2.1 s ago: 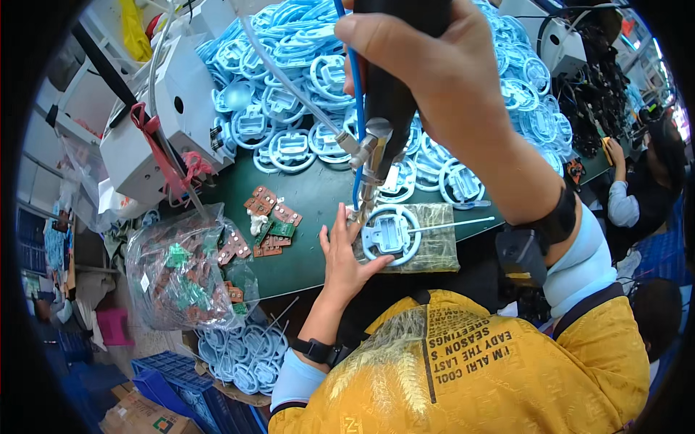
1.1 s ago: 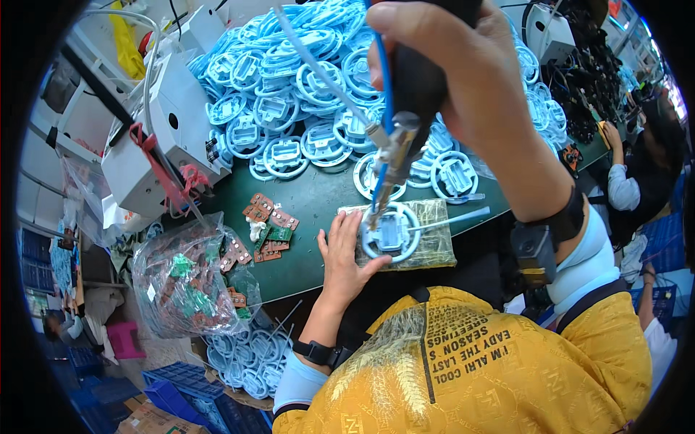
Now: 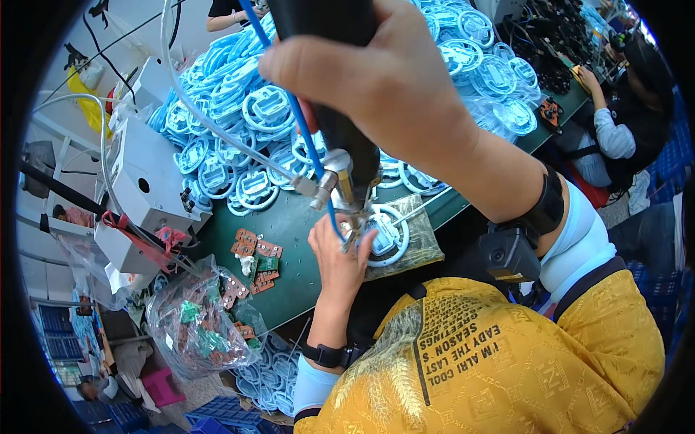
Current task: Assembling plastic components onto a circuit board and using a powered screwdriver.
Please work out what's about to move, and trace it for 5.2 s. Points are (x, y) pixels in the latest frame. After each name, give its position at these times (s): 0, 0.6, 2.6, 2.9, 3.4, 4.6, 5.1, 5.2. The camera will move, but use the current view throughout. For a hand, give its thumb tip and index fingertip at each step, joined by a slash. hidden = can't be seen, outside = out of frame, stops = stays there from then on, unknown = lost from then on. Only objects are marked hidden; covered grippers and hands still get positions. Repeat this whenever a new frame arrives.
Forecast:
black powered screwdriver: (337, 87) (356, 72) (303, 154) (308, 161) (367, 110) (358, 48) (336, 14) (336, 14)
blue toy steering wheel with antenna: (381, 234) (383, 235) (370, 243) (373, 241) (363, 242) (363, 234) (357, 240) (358, 239)
left hand: (375, 241)/(356, 221) (394, 260)/(362, 222) (381, 260)/(349, 237) (386, 261)/(352, 233) (378, 265)/(343, 232) (384, 254)/(373, 224) (357, 264)/(336, 233) (360, 262)/(336, 233)
right hand: (251, 47)/(287, 45) (292, 86)/(318, 66) (250, 227)/(264, 167) (263, 222)/(271, 169) (293, 143)/(311, 114) (305, 27)/outside (431, 154)/(437, 148) (410, 218)/(419, 207)

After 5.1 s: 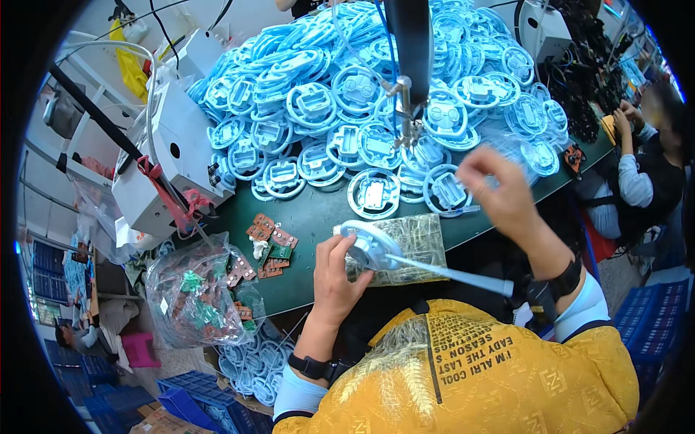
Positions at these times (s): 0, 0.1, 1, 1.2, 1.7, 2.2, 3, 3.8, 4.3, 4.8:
blue toy steering wheel with antenna: (370, 246) (372, 246) (413, 244) (422, 249) (381, 253) (351, 231) (266, 363) hidden hidden hidden
blue steering wheel back shell: (374, 194) (374, 194) (374, 194) (374, 194) (374, 194) (374, 194) (374, 194) (374, 194) (364, 188) (397, 226)
left hand: (367, 269)/(354, 235) (369, 268)/(355, 236) (406, 286)/(390, 268) (405, 283)/(393, 272) (355, 233)/(363, 228) (318, 229)/(339, 218) (218, 346)/(215, 346) (333, 225)/(332, 211) (307, 240)/(303, 229) (306, 253)/(299, 250)
right hand: (458, 178)/(463, 173) (427, 233)/(437, 226) (433, 234)/(416, 243) (432, 236)/(414, 237) (416, 230)/(408, 244) (354, 273)/(366, 259) (395, 218)/(406, 216) (434, 224)/(435, 217) (394, 198)/(384, 189) (413, 249)/(406, 238)

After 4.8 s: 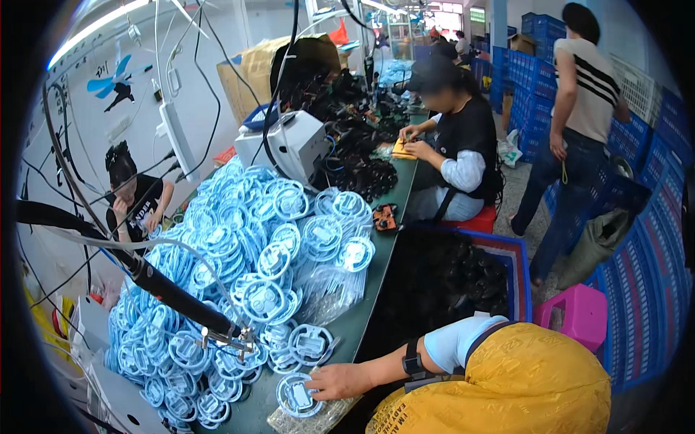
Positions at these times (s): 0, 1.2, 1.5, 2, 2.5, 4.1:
left hand: outside outside outside outside outside (384, 353)/(328, 321)
right hand: (328, 396)/(315, 394) (338, 384)/(327, 377) (348, 366)/(344, 359) (348, 362)/(342, 354) (350, 360)/(340, 351) (355, 354)/(341, 341)

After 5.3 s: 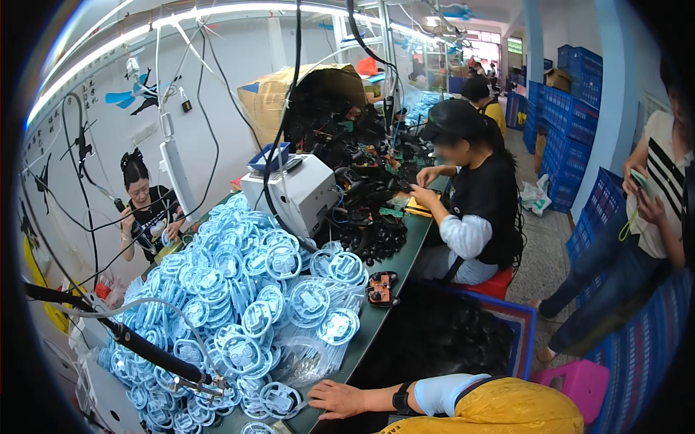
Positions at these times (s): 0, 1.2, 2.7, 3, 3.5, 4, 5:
blue steering wheel back shell: (258, 430) (258, 430) (261, 426) (275, 432) outside stops
left hand: outside outside outside outside outside/(218, 430) outside outside
right hand: (321, 416)/(311, 403) (315, 233)/(320, 235) (289, 425)/(267, 427) outside outside outside outside

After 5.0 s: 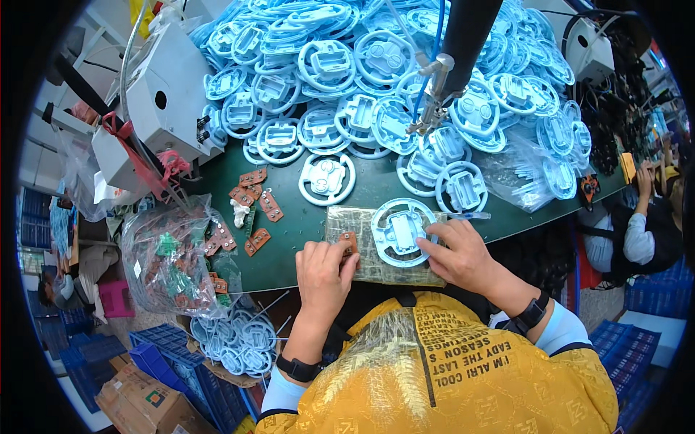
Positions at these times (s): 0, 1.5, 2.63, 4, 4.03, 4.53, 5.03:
blue steering wheel back shell: (404, 232) (396, 241) (381, 248) (394, 243) stops
small brown circuit board: (347, 243) (349, 247) hidden (383, 245) stops
thin blue antenna rod: hidden hidden hidden (489, 232) (489, 232) (457, 241) (453, 239)
left hand: (352, 256)/(350, 248) (346, 253)/(345, 242) (370, 262)/(371, 242) (396, 280)/(383, 242) stops
right hand: (431, 258)/(422, 238) (431, 264)/(416, 249) (482, 196)/(484, 184) (464, 231)/(454, 217) (460, 234)/(451, 221) (426, 248)/(425, 242) (428, 246)/(429, 240)

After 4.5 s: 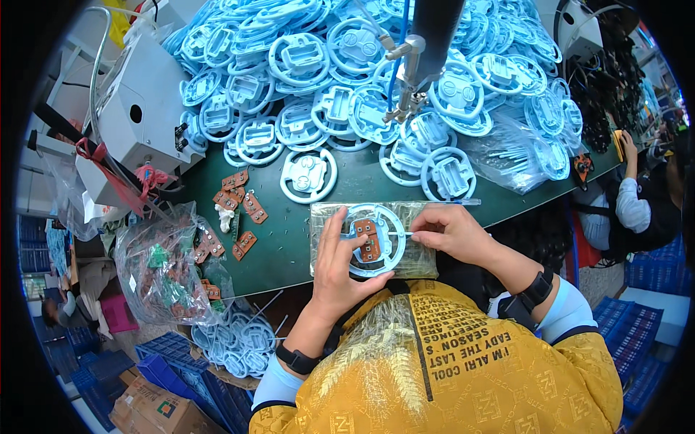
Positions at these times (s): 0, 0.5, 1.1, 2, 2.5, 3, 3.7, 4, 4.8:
black powered screwdriver: (432, 35) (432, 35) (432, 35) (432, 35) outside (448, 83) (422, 105) (452, 69) (382, 64)
thin blue antenna rod: (445, 231) (441, 228) (439, 224) (435, 229) (427, 236) stops
left hand: (385, 271)/(363, 238) (385, 272)/(366, 238) (384, 272)/(366, 238) (384, 234)/(370, 231) (386, 234)/(373, 232) (383, 238)/(369, 232) (381, 234)/(372, 211) (381, 260)/(367, 236) (385, 270)/(369, 232)
right hand: (415, 239)/(414, 233) (417, 237)/(417, 230) (413, 237)/(413, 231) (418, 231)/(417, 222) outside (405, 102)/outside (377, 131)/(370, 34) (375, 106)/(363, 25) (325, 93)/(326, 35)

